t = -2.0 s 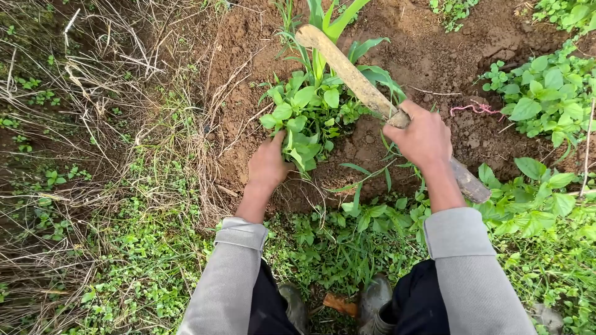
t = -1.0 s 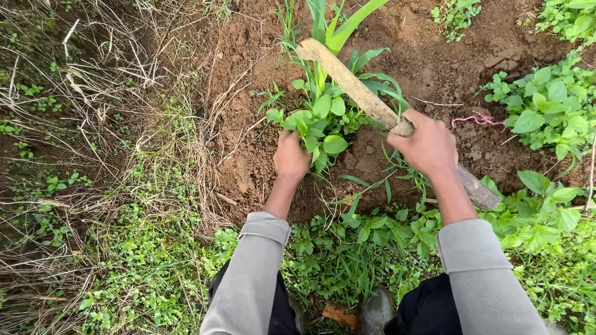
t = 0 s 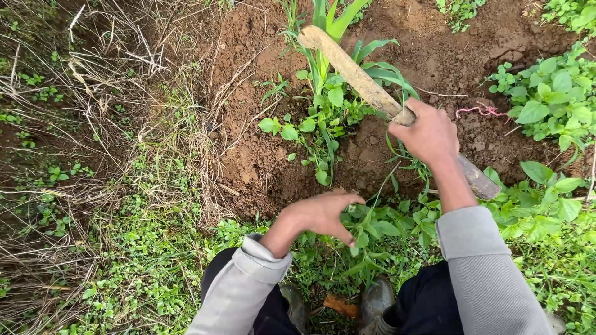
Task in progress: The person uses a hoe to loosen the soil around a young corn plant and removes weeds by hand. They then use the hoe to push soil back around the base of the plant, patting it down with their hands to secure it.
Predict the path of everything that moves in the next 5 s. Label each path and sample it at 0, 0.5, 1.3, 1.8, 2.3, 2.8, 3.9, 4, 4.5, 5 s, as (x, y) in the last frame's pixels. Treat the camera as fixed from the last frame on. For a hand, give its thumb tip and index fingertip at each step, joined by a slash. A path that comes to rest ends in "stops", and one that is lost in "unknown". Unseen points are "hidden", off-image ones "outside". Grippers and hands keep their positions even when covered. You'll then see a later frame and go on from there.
curved blade tool with wooden handle: (397, 112) (398, 109) (399, 109) (399, 109) (398, 110) (401, 109) (412, 109) stops
large broadleaf weed clump: (371, 226) (362, 235) stops
small leafy weed sprig: (282, 128) (287, 110) (312, 129) (316, 124) (304, 241) hidden hidden hidden hidden hidden
round-leaved weed bunch: (340, 101) (340, 101) (340, 101) (340, 101) (340, 101) (340, 101) (340, 101) (340, 101) (340, 101) (359, 108)
left hand: (354, 246)/(364, 203) (314, 159)/(300, 121) (317, 136)/(315, 136) (322, 120)/(319, 142) (335, 177)/(332, 161) (327, 141)/(331, 135) (342, 113)/(339, 127) (338, 112)/(334, 131) (327, 119)/(329, 132) (358, 124)/(345, 108)
right hand: (384, 126)/(404, 130) (387, 122)/(407, 127) (386, 125)/(403, 130) (388, 126)/(405, 129) (386, 125)/(403, 129) (390, 128)/(407, 132) (401, 124)/(416, 127) stops

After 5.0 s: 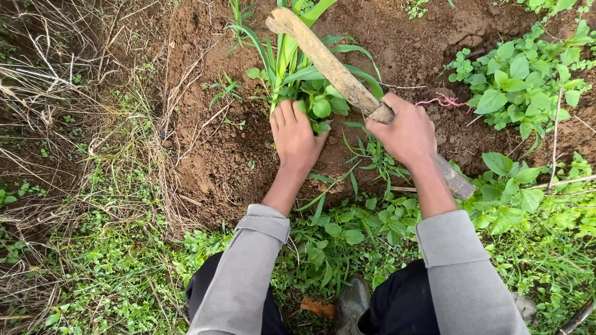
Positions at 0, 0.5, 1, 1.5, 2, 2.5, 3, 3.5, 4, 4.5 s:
round-leaved weed bunch: (321, 105) (339, 118) (331, 129) (376, 174) (336, 224) stops
left hand: (319, 123)/(302, 108) (318, 120)/(321, 120) (309, 134)/(312, 134) (339, 179)/(354, 168) (289, 174)/(273, 149) (287, 149)/(286, 137) (256, 136)/(263, 134) (280, 128)/(290, 109) (284, 120)/(290, 122) (304, 171)/(306, 175)

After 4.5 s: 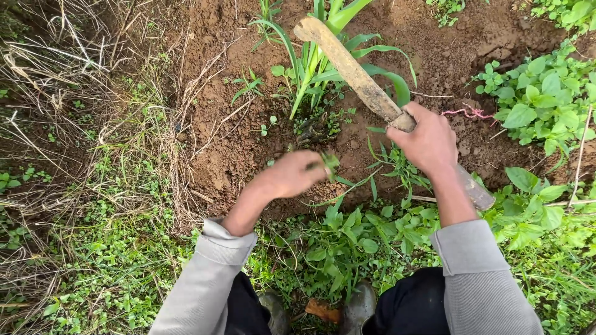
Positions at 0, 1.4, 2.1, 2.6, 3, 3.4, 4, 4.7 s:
left hand: (327, 174)/(327, 178) (321, 89)/(326, 93) (315, 112)/(323, 105) (319, 122)/(335, 115) (317, 118)/(322, 118) (303, 114)/(307, 117) (307, 192)/(307, 179) (299, 129)/(306, 126)

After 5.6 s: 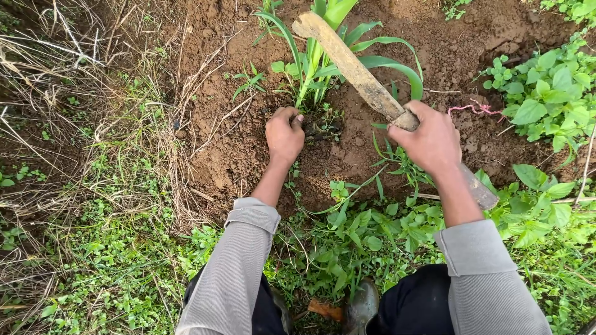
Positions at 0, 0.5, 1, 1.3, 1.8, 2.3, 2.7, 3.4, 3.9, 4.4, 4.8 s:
curved blade tool with wooden handle: (397, 114) (396, 113) (392, 113) (393, 112) (387, 113) (389, 117) (397, 116) (405, 107) (405, 96) (404, 104) (403, 107)
left hand: (301, 118)/(304, 120) (280, 117)/(283, 129) (296, 186)/(303, 152) (294, 172)/(299, 148) (292, 152)/(294, 150) (322, 215)/(323, 196) (316, 124)/(311, 107) (320, 116)/(332, 109) (317, 122)/(327, 115) (296, 95)/(301, 101) (323, 140)/(327, 130)
right hand: (386, 134)/(397, 132) (386, 134)/(397, 129) (384, 130)/(393, 131) (384, 132)/(394, 132) (376, 132)/(388, 130) (378, 135)/(389, 131) (386, 133)/(399, 130) (397, 123)/(409, 119) (397, 113)/(408, 110) (397, 120)/(407, 119) (398, 127)/(408, 122)

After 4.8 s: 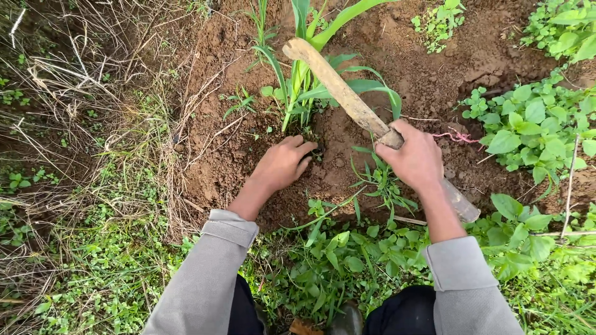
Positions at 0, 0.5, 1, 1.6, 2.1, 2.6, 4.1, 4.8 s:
curved blade tool with wooden handle: (383, 131) (387, 133) (378, 127) (372, 131) (369, 140) (375, 144) (400, 148) (386, 128)
left hand: (307, 159)/(312, 150) (273, 190)/(271, 193) (205, 199)/(201, 188) (261, 141)/(264, 141) (234, 228)/(256, 208) (252, 112)/(244, 91) (276, 172)/(286, 161) (283, 142)/(277, 113)
right hand: (378, 150)/(387, 146) (381, 151)/(394, 152) (370, 145)/(381, 143) (367, 147)/(371, 146) (362, 155)/(369, 152) (365, 154)/(377, 147) (392, 156)/(404, 151) (377, 145)/(399, 139)

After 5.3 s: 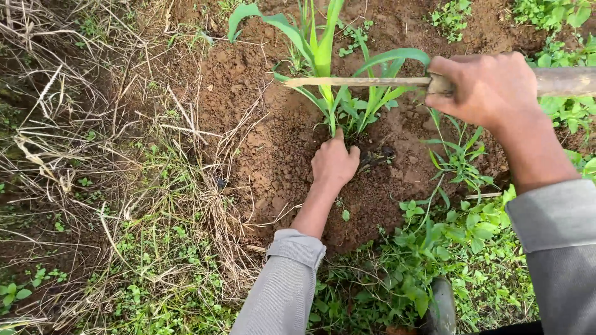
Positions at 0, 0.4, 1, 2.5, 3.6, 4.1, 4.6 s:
curved blade tool with wooden handle: (436, 83) (439, 74) (422, 68) (425, 70) (426, 73) (420, 71) (424, 65)
left hand: (354, 147)/(337, 128) (350, 133)/(340, 128) (347, 136)/(345, 132) (389, 120)/(398, 122) (368, 148)/(366, 156) (397, 231)/(379, 236) (350, 149)/(337, 128)
right hand: (420, 103)/(445, 82) (415, 94)/(439, 78) (407, 81)/(427, 71) (416, 82)/(423, 59) (418, 85)/(423, 63) (412, 83)/(417, 60) (414, 78)/(423, 61)

